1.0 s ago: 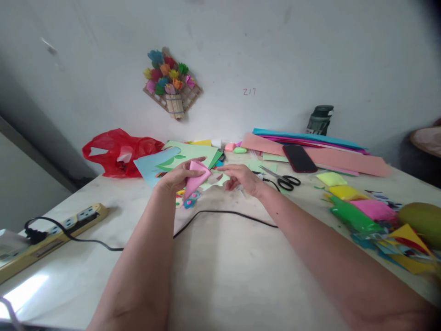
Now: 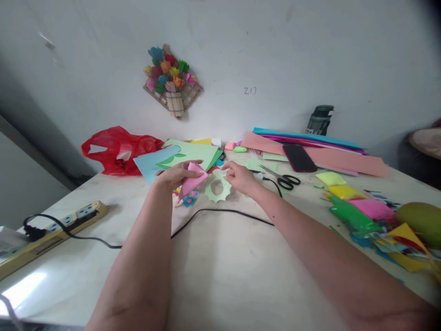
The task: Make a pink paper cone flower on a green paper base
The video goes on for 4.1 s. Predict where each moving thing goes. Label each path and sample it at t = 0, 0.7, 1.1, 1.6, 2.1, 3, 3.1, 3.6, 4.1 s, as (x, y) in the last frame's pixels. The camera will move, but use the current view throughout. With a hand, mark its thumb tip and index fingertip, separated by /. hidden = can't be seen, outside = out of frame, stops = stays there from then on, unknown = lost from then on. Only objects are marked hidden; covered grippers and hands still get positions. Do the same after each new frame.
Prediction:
pink paper cone: (194, 180) (207, 179) (216, 180) (217, 183) (220, 175) (216, 177) stops
left hand: (201, 174)/(203, 161) (216, 179)/(221, 155) (225, 182)/(231, 162) (228, 180)/(236, 162) (231, 181)/(231, 171) (220, 170)/(221, 170) stops
right hand: (227, 177)/(221, 171) (227, 162)/(227, 168) (225, 160)/(225, 165) (224, 165)/(221, 165) (226, 165)/(228, 171) (228, 165)/(228, 170) (228, 164)/(228, 170) (234, 157)/(232, 164) (227, 166)/(227, 169)

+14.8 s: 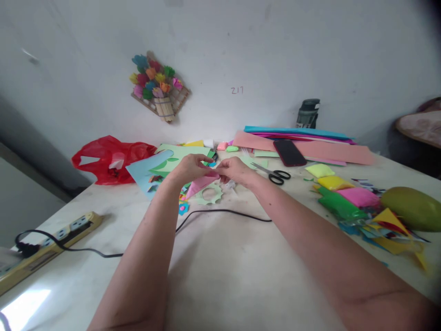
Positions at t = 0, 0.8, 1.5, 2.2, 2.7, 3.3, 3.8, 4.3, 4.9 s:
pink paper cone: (203, 183) (205, 170) (205, 170) (206, 165) (203, 162) (206, 161) (210, 160) (214, 159) (216, 157)
white hot glue gun: (228, 186) (228, 186) (228, 186) (228, 186) (228, 186) (233, 179) stops
thin black pencil: hidden hidden hidden hidden hidden (236, 167) (236, 167) (239, 162) (241, 157)
left hand: (215, 172)/(213, 164) (216, 180)/(216, 167) (216, 181)/(215, 168) (217, 176)/(210, 150) (216, 171)/(201, 150) (219, 168)/(201, 149) (221, 162)/(203, 149) (219, 153)/(210, 147) (221, 152)/(214, 147)
right hand: (211, 171)/(217, 174) (222, 163)/(218, 165) (219, 171)/(214, 172) (210, 171)/(211, 172) (230, 159)/(229, 165) (240, 181)/(240, 173) (254, 163)/(253, 161) (252, 166)/(252, 166) (251, 163)/(252, 163)

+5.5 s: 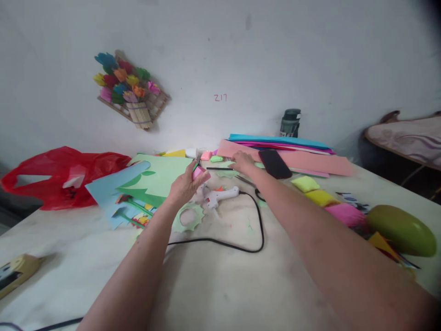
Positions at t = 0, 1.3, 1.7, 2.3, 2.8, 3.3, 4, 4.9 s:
pink paper cone: (199, 173) (200, 171) (201, 171) (189, 170) (187, 177) (179, 187) (162, 208) (162, 208)
white hot glue gun: (218, 196) (218, 196) (218, 196) (214, 196) (220, 171) (213, 162) (222, 157) (187, 156)
thin black pencil: (220, 168) (219, 164) (252, 168) (257, 176) stops
left hand: (205, 173)/(197, 162) (206, 171)/(197, 158) (207, 172)/(198, 158) (203, 170)/(193, 166) (195, 183)/(184, 168) (201, 169)/(199, 180) (228, 200)/(227, 199) (197, 161)/(203, 169)
right hand: (230, 166)/(232, 161) (228, 176)/(227, 175) (252, 159)/(248, 164) (228, 201)/(227, 195) (228, 179)/(229, 179) (215, 172)/(217, 171) (223, 165)/(227, 165) unknown

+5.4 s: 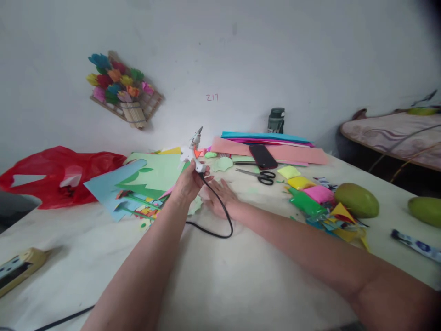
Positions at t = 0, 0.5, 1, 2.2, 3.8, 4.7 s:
white hot glue gun: (192, 152) (192, 151) (196, 153) (212, 161) hidden (229, 166)
left hand: (194, 158)/(205, 162) (194, 157)/(205, 161) (198, 160)/(207, 164) (214, 168)/(220, 175) unknown
right hand: (204, 200)/(203, 188) (231, 190)/(234, 180) (232, 192)/(232, 181) (245, 179)/(246, 178) (278, 151)/(278, 150) (231, 168)/(234, 172)

